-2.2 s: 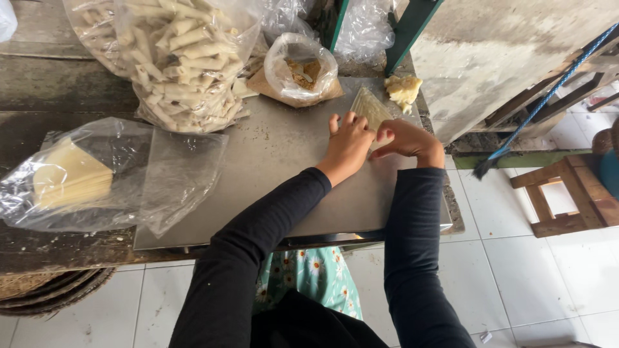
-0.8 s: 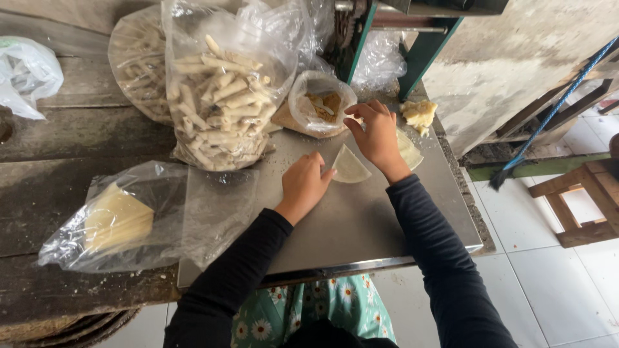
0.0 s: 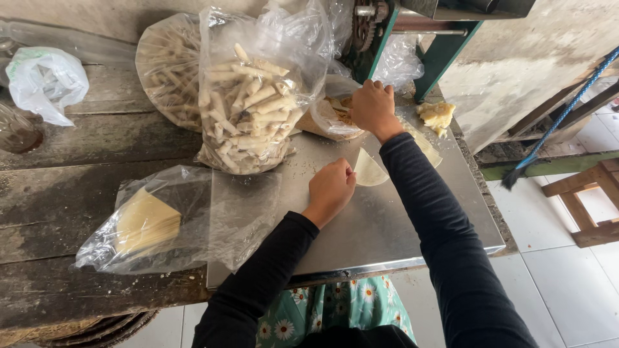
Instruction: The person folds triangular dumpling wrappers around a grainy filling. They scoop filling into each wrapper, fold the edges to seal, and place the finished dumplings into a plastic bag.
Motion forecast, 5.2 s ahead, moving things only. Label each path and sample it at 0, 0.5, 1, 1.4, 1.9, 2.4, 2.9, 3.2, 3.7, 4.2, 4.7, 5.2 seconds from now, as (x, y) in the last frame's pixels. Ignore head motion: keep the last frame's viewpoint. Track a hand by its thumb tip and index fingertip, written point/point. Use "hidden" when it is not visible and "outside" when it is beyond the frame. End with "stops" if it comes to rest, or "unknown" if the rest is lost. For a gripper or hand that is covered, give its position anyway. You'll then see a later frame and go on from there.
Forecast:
small pale plastic spoon: (347, 110) (352, 104) (356, 98) (383, 118) (382, 170) (373, 185) (391, 162) (354, 109) (342, 111) stops
left hand: (353, 174)/(348, 174) (351, 174)/(348, 170) (349, 174)/(347, 169) (347, 176)/(346, 170) (346, 176)/(345, 169) (347, 175)/(345, 169) (350, 174)/(347, 169) (355, 171)/(353, 169) (360, 177)/(357, 171) (364, 186)/(359, 180) (363, 181)/(360, 181) (363, 175)/(358, 171)
right hand: (353, 112)/(359, 106) (345, 89)/(345, 86) (375, 84)/(371, 86) (411, 115)/(403, 115) (404, 169)/(400, 167) (392, 206)/(380, 195) (407, 173)/(405, 173) (372, 123)/(368, 107) (384, 178)/(390, 173) (372, 178)/(376, 170) (366, 183)/(366, 174) (366, 173)/(365, 172)

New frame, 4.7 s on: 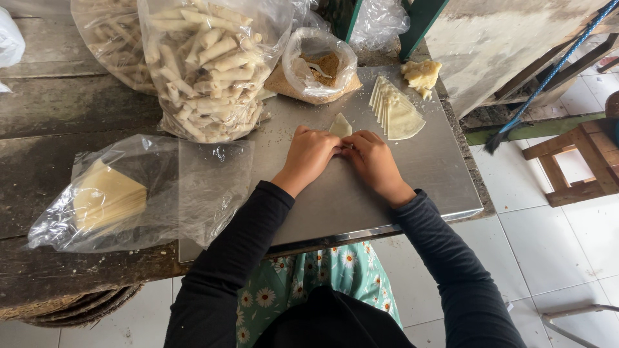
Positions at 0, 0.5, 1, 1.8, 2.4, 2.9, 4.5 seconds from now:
triangular dumpling wrapper: (340, 132) (341, 131) (340, 135) (341, 135) (339, 130) (339, 133) (347, 120)
left hand: (342, 148)/(338, 149) (342, 143)/(336, 139) (338, 145)/(332, 142) (340, 139)/(334, 138) (337, 131)/(335, 131) (336, 133)/(334, 133) (350, 122)/(341, 118)
right hand: (345, 151)/(344, 141) (345, 141)/(344, 139) (347, 139)/(346, 137) (347, 141)/(348, 136) (344, 136)/(347, 129) (344, 134)/(346, 128) (381, 123)/(369, 104)

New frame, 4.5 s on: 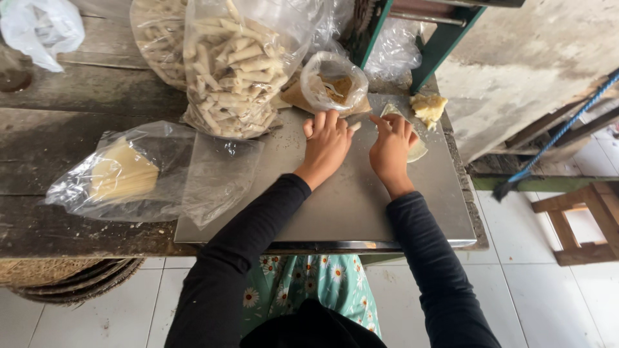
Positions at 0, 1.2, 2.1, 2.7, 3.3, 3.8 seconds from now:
triangular dumpling wrapper: hidden (420, 133) (418, 128) (427, 116) (343, 140) (343, 143)
left hand: (353, 130)/(344, 126) (274, 18)/(266, 7) (400, 147)/(404, 138) (378, 146)/(380, 138) (329, 139)/(319, 139) (334, 151)/(321, 146)
right hand: (383, 135)/(372, 117) (399, 132)/(395, 120) (430, 125)/(429, 124) (427, 108)/(426, 107) (340, 156)/(336, 150) (340, 90)/(339, 77)

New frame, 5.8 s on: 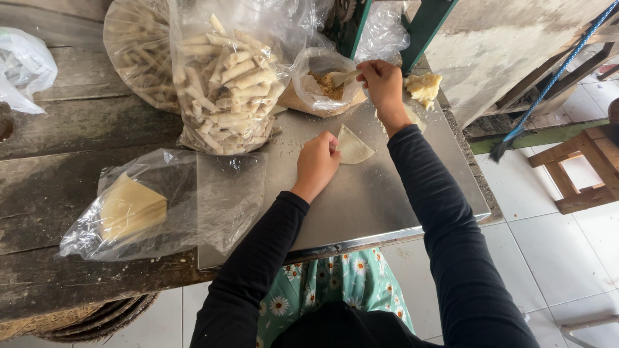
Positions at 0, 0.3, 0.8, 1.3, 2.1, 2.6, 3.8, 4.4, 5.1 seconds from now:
small pale plastic spoon: (347, 75) (351, 73) (355, 80) (367, 143) (372, 158) (356, 160) (378, 152) (341, 90) (325, 86)
right hand: (364, 64)/(358, 67) (368, 64)/(361, 67) (384, 72)/(375, 74) (389, 140)/(383, 140) (387, 175)/(381, 164) (372, 177)/(363, 166) (397, 168)/(390, 159) (354, 98)/(352, 87) (368, 148)/(373, 146)

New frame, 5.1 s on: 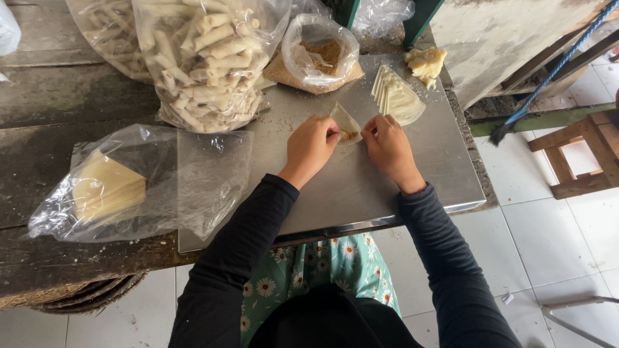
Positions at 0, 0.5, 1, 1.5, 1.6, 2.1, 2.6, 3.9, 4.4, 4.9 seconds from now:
right hand: (364, 132)/(369, 129) (351, 138)/(346, 128) (350, 141)/(344, 133) (343, 144)/(342, 133) (345, 140)/(342, 132) (344, 138)/(344, 135) (344, 136)/(347, 129) (346, 125)/(353, 123) stops

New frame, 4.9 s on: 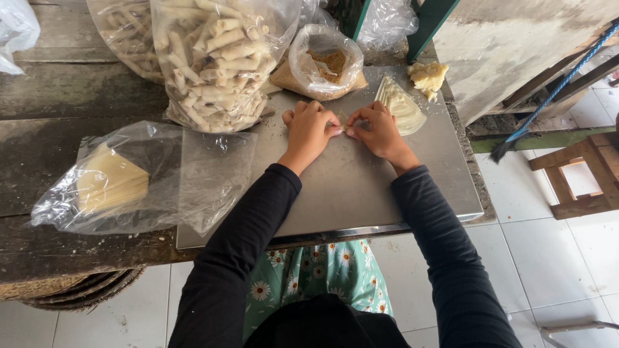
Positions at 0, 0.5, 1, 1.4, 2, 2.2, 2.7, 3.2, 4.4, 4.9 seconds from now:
triangular dumpling wrapper: (343, 127) (341, 128) (342, 131) (338, 129) (337, 114) (338, 113) (347, 94) hidden hidden hidden
triangular dumpling wrapper: hidden hidden hidden hidden hidden hidden hidden (404, 116) (418, 100) (427, 91)
left hand: (339, 129)/(335, 127) (338, 124)/(335, 125) (336, 129)/(332, 129) (332, 123)/(333, 118) (324, 125)/(334, 114) (327, 124)/(333, 110) (336, 95)/(340, 83) (268, 30)/(276, 28) (391, 125)/(399, 115) (386, 123)/(393, 116)
right hand: (347, 133)/(351, 126) (347, 127)/(350, 122) (346, 129)/(349, 126) (362, 133)/(344, 125) (367, 132)/(341, 105) (368, 133)/(342, 108) (396, 107)/(386, 79) (403, 102)/(400, 85) (431, 97)/(433, 97) (440, 84)/(440, 84)

